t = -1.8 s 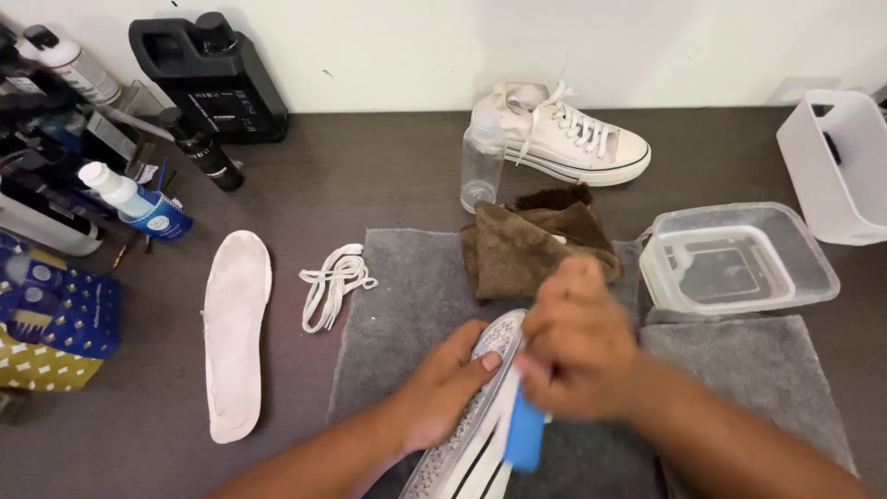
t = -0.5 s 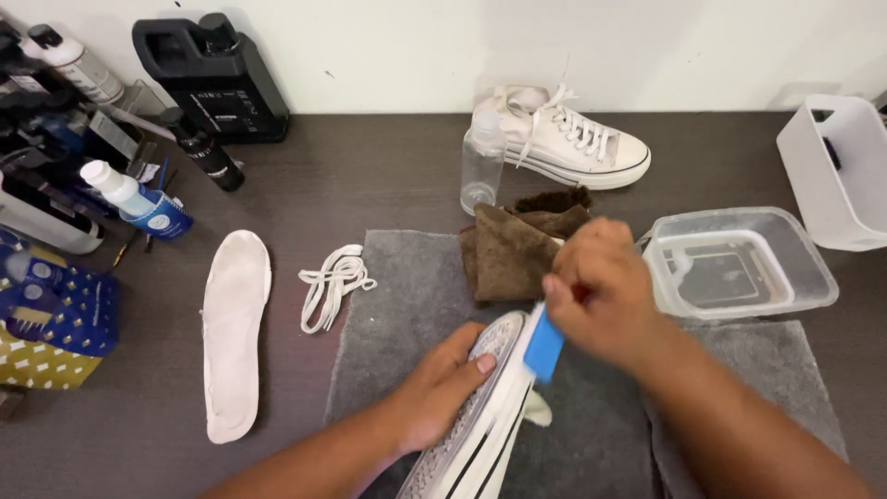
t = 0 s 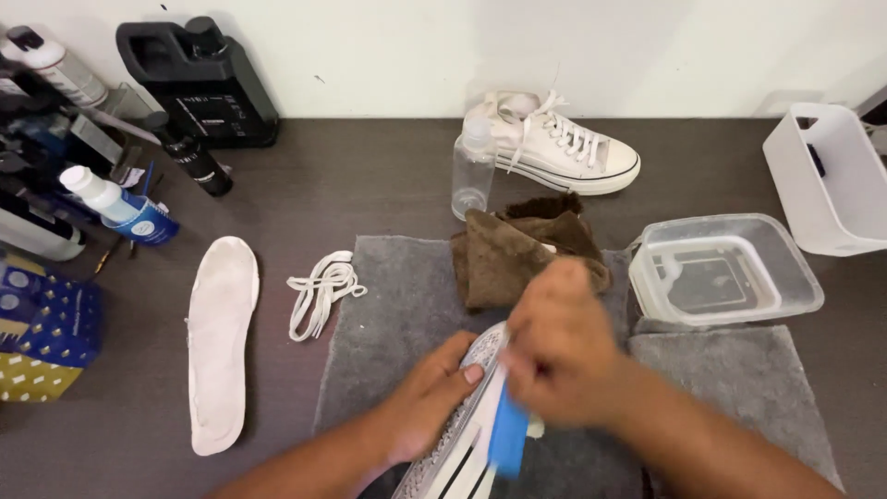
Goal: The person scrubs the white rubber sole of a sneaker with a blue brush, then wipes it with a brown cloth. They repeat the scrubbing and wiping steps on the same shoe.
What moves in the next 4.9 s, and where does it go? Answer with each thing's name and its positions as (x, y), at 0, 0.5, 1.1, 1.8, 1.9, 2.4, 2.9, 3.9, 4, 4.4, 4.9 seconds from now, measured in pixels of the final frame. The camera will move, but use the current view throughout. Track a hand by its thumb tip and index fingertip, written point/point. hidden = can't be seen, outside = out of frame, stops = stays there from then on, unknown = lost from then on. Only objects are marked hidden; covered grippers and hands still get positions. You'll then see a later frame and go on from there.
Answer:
blue scrub brush: (511, 426) (523, 407) (526, 375) (548, 321) (525, 395) (520, 424) (543, 344) (493, 467) (506, 470) (505, 440) (540, 341)
right hand: (517, 331)/(532, 348) (521, 333)/(535, 345) (523, 312)/(537, 326) (539, 272)/(554, 291) (516, 316)/(535, 330) (518, 349)/(532, 355) (554, 296)/(558, 321) (488, 449)/(499, 449) (504, 415)/(513, 431) (511, 383)/(532, 400) (535, 292)/(552, 311)

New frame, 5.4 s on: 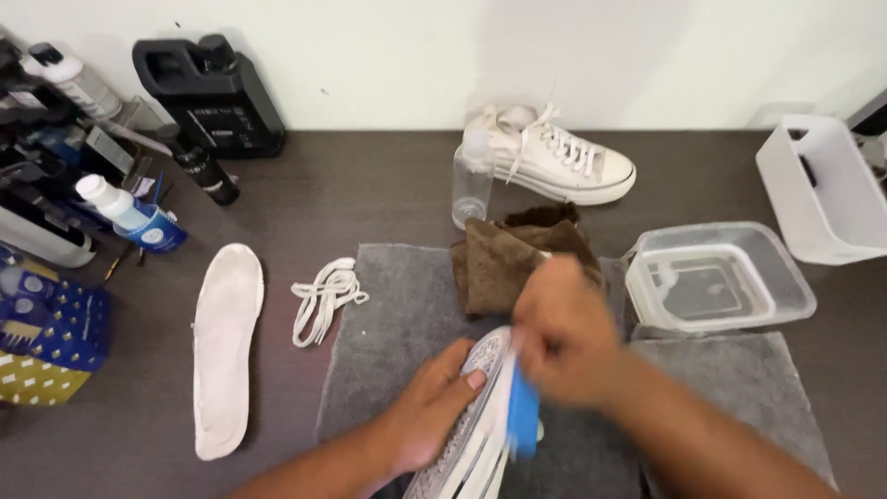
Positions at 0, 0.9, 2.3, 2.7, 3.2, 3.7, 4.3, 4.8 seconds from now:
white sneaker without laces: (470, 434) (472, 430) (461, 435) (460, 438) (463, 439) (466, 441) (453, 444) (469, 438)
blue scrub brush: (524, 405) (531, 384) (495, 461) (494, 458) (503, 457) (530, 356) (483, 469) (529, 384)
right hand: (518, 325)/(535, 338) (532, 323)/(542, 337) (510, 383)/(509, 384) (509, 377)/(514, 384) (501, 375)/(514, 383) (530, 306)/(541, 324) (495, 384)/(507, 394) (523, 313)/(538, 335)

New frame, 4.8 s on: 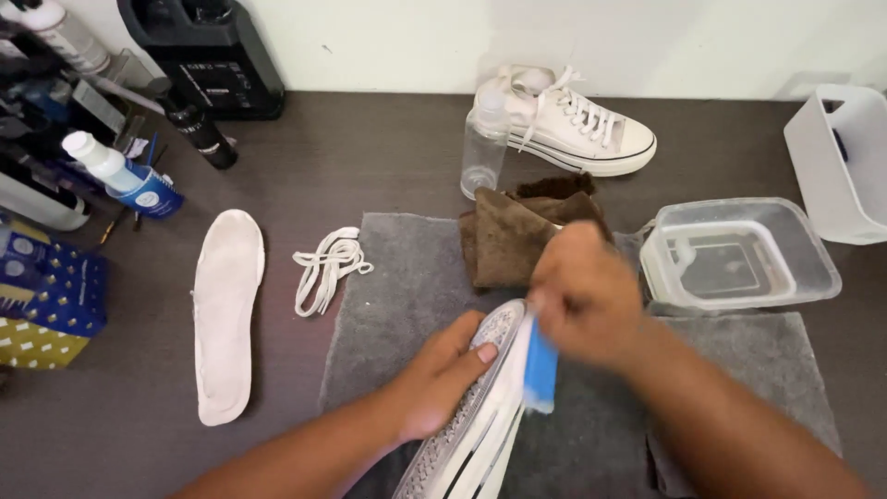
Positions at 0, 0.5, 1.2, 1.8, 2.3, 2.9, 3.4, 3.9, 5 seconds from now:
blue scrub brush: (541, 362) (561, 300) (547, 326) (516, 426) (525, 409) (532, 380) (507, 448) (517, 413) (476, 480)
right hand: (537, 289)/(551, 311) (558, 252)/(572, 275) (553, 273)/(566, 297) (532, 335)/(534, 346) (530, 339)/(537, 349) (544, 309)/(553, 326) (517, 357)/(525, 370) (524, 343)/(527, 355) (483, 418)/(491, 430)

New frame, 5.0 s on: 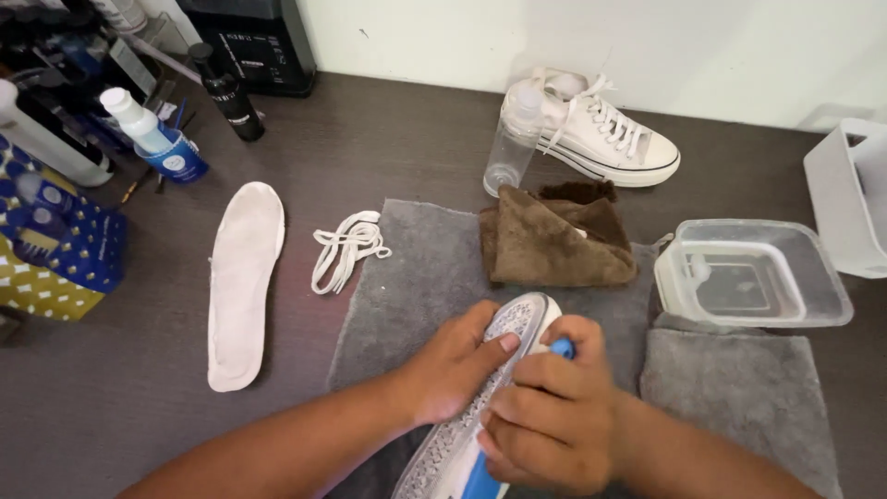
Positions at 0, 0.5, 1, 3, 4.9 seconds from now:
blue scrub brush: (491, 469) (522, 403) (553, 367) (550, 391) outside
right hand: (501, 409)/(508, 422) (528, 366)/(542, 377) (561, 320)/(585, 338) (557, 351)/(577, 365) (477, 491)/(503, 489)

